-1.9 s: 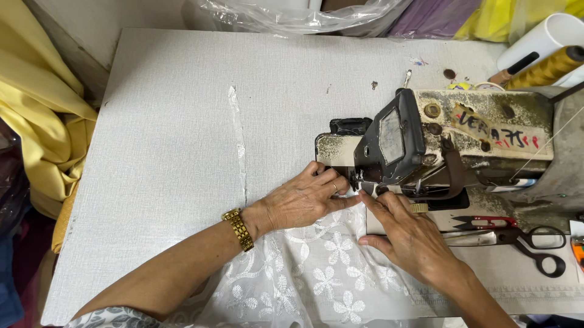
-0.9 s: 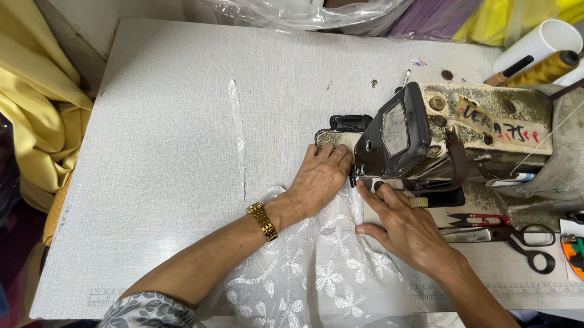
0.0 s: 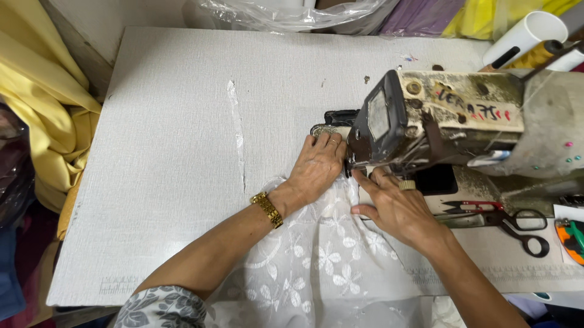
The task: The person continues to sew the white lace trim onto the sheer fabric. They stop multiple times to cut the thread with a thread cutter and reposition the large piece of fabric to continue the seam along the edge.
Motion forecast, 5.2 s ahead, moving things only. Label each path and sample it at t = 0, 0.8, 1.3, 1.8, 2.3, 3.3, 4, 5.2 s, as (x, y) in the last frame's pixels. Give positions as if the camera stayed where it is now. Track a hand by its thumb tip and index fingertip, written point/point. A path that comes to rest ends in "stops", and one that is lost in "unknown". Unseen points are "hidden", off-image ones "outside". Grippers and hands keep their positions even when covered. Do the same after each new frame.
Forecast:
white embroidered sheer fabric: (310, 255) (314, 254) (285, 257) (258, 260) (273, 281) (286, 256) (284, 257) (276, 242)
left hand: (331, 157)/(342, 147) (332, 153)/(341, 142) (349, 243)/(329, 194) (316, 226)/(330, 205) (356, 323)/(356, 303) (359, 199)/(365, 205) (365, 202)/(366, 213) (350, 243)/(367, 218)
right hand: (353, 209)/(354, 174) (354, 207)/(355, 172) (372, 213)/(370, 179) (346, 296)/(356, 289) outside/(367, 320) (355, 252)/(377, 241) (368, 251)/(380, 237) (365, 257)/(362, 236)

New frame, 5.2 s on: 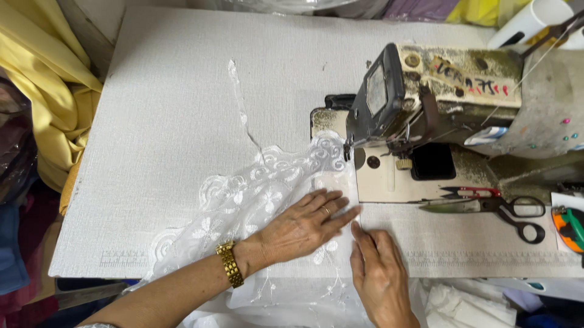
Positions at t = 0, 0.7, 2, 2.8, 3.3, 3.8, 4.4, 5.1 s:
white embroidered sheer fabric: (269, 228) (272, 218) (267, 211) (254, 204) (255, 201) (256, 198) (254, 196) (251, 200)
left hand: (342, 230)/(358, 205) (334, 216)/(352, 206) (298, 219)/(279, 174) (331, 185)/(352, 183) (349, 184)/(362, 187) (355, 180)/(348, 192) (334, 214)/(354, 206) (339, 244)/(355, 222)
right hand: (356, 244)/(353, 224) (344, 275)/(354, 225) (336, 214)/(347, 176) (393, 233)/(403, 218) (362, 242)/(373, 235) (365, 240)/(366, 230) (365, 254)/(361, 226) (344, 292)/(350, 242)

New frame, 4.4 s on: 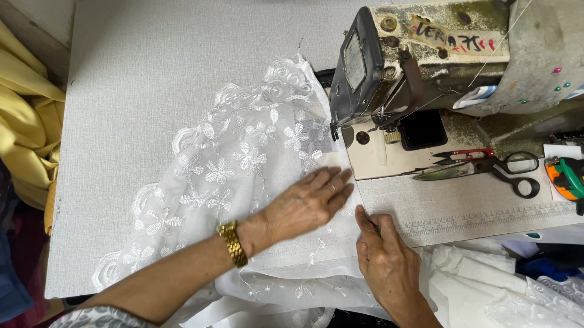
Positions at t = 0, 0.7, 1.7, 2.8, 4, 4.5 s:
white embroidered sheer fabric: (246, 191) (243, 196) (242, 193) (241, 223) (202, 179) (206, 173)
left hand: (331, 198)/(350, 188) (339, 229)/(353, 204) (331, 195)/(344, 175) (218, 261)/(164, 238) (331, 160)/(360, 149) (344, 161)/(359, 160)
right hand: (366, 233)/(359, 207) (350, 275)/(350, 225) (336, 237)/(343, 194) (331, 213)/(341, 175) (374, 213)/(390, 196) (369, 198)/(381, 203)

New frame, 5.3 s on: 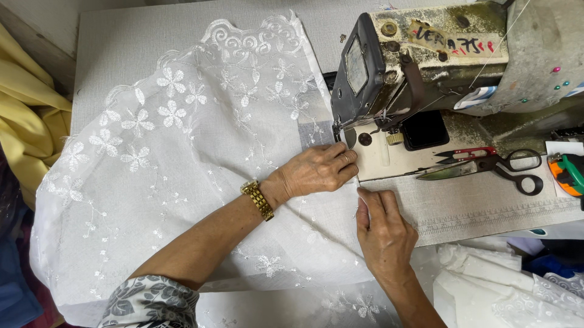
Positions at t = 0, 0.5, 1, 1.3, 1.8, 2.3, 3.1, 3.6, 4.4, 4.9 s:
white embroidered sheer fabric: (205, 173) (201, 175) (195, 179) (192, 176) (193, 169) (188, 170) (187, 167) (178, 175) (177, 160) (176, 160)
left hand: (350, 161)/(346, 168) (345, 218)/(357, 184) (333, 211)/(350, 182) (334, 202)/(350, 176) (331, 179)/(344, 156) (324, 159)/(338, 143) (173, 114)/(156, 81) (236, 156)/(247, 144) (332, 152)/(351, 146) (334, 150)/(349, 148)
right hand: (363, 197)/(359, 190) (349, 225)/(355, 204) (338, 251)/(343, 205) (338, 247)/(344, 198) (334, 222)/(342, 178) (326, 203)/(333, 161) (324, 189)/(338, 158) (378, 179)/(381, 158) (351, 189)/(365, 174) (359, 174)/(361, 169)

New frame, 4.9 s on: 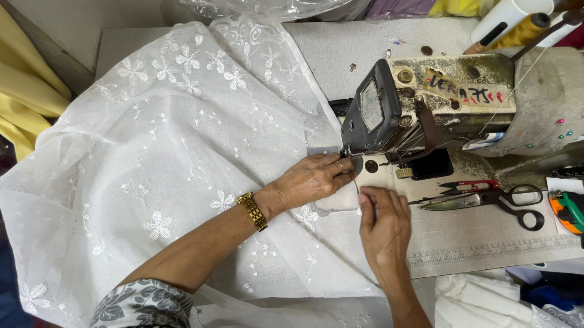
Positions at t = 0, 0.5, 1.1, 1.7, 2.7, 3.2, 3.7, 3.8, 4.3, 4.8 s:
white embroidered sheer fabric: (187, 173) (186, 173) (186, 173) (184, 173) (191, 190) (195, 191) (188, 193) (189, 194) (187, 191) (184, 183)
left hand: (339, 171)/(353, 171) (339, 173)/(352, 175) (343, 170)/(348, 174) (346, 170)/(348, 175) (357, 179)/(339, 134) (361, 182)/(340, 135) (330, 179)/(316, 145) (323, 172)/(330, 156) (343, 179)/(346, 174) (333, 167)/(332, 170)
right hand: (363, 197)/(364, 191) (344, 202)/(356, 194) (355, 208)/(358, 198) (366, 197)/(367, 192) unknown

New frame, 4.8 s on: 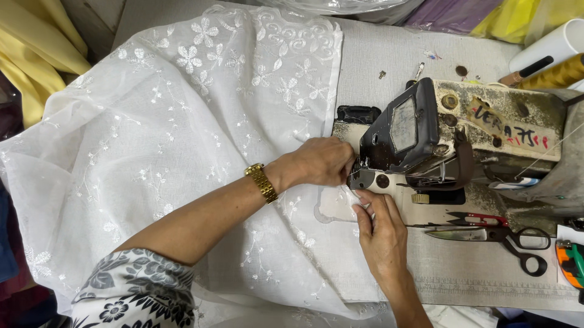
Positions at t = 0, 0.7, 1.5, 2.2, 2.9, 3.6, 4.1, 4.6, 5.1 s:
white embroidered sheer fabric: (187, 169) (189, 172) (194, 163) (196, 153) (188, 159) stops
left hand: (342, 178)/(341, 181) (335, 172)/(342, 174) (344, 184)/(347, 173) (349, 171)/(356, 159) (334, 234)/(343, 203) (343, 211)/(361, 198) (345, 210)/(360, 199) (341, 206)/(356, 195) (340, 198)/(355, 190)
right hand: (358, 206)/(359, 193) (360, 209)/(355, 193) (364, 216)/(357, 197) (361, 202)/(360, 183) (361, 211)/(371, 199) (368, 219)/(371, 202) (368, 223)/(365, 201) (357, 220)/(358, 200) (359, 216)/(360, 196)

